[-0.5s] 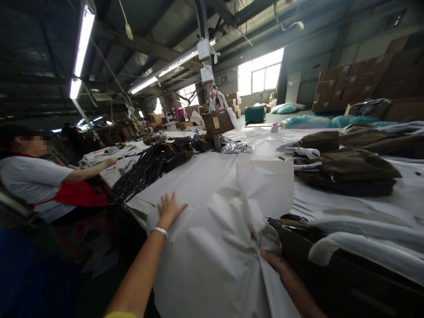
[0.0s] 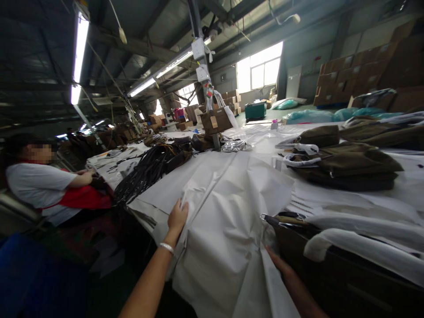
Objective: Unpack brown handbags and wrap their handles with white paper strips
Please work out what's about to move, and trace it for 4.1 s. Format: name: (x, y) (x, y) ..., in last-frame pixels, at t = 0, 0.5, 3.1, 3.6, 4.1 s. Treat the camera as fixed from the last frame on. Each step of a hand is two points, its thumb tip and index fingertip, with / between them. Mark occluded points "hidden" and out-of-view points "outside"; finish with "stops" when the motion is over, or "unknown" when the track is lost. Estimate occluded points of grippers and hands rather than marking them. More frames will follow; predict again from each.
bunch of white stuffing paper: (225, 234) (260, 237) hidden (256, 231) (270, 240)
left hand: (188, 202)/(183, 199) (264, 245)/(270, 244) (171, 198)/(164, 195) (206, 210)/(203, 204) (266, 248)/(268, 235)

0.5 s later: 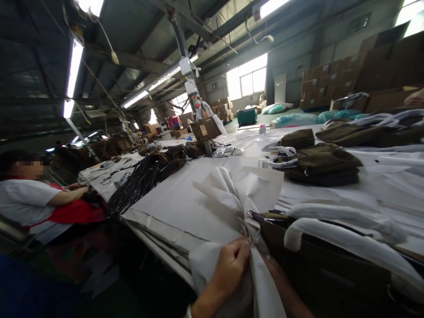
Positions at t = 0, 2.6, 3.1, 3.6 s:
bunch of white stuffing paper: (242, 234) hidden (244, 231) (250, 236)
left hand: (244, 240)/(251, 240) (164, 206)/(157, 203) (197, 215)/(194, 209) (245, 242)/(249, 231)

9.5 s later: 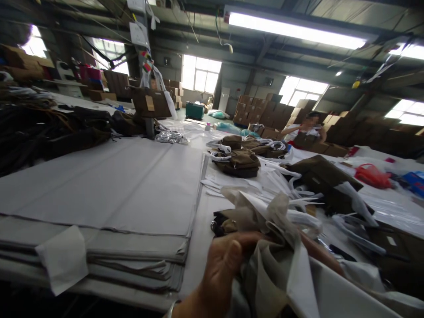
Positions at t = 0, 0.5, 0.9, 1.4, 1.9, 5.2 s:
brown handbag with white-wrapped handles: (235, 230) (269, 251) (257, 254) (248, 271) (274, 278) (236, 251)
bunch of white stuffing paper: (285, 261) (270, 274) (281, 286) (280, 286) (301, 271) (278, 258)
left hand: (233, 241)/(267, 249) (239, 258)/(240, 263) (237, 257)/(232, 274) (286, 247)/(281, 241) (247, 221)/(246, 225) (224, 233)/(226, 216)

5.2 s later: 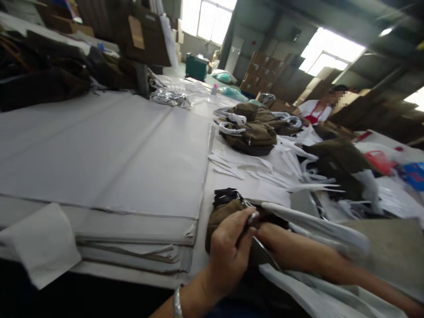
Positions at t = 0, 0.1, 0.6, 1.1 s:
brown handbag with white-wrapped handles: (272, 256) (290, 274) outside outside
bunch of white stuffing paper: (338, 278) (380, 299) outside outside
left hand: (250, 228)/(255, 209) (244, 224)/(240, 198) outside outside
right hand: (246, 243)/(231, 231) (290, 258)/(263, 242) outside outside

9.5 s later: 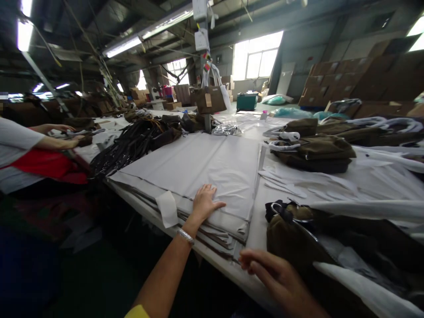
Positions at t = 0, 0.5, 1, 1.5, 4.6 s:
large white paper sheet: (199, 172) (204, 166) (214, 207) (215, 209) (391, 271)
left hand: (226, 203)/(217, 188) (207, 192)/(212, 188) (244, 203)/(241, 192) (188, 182)/(180, 172) (365, 230)/(360, 207)
right hand: (252, 266)/(242, 263) (267, 204)/(249, 199) (255, 209)/(247, 208) (256, 212)/(255, 213) outside

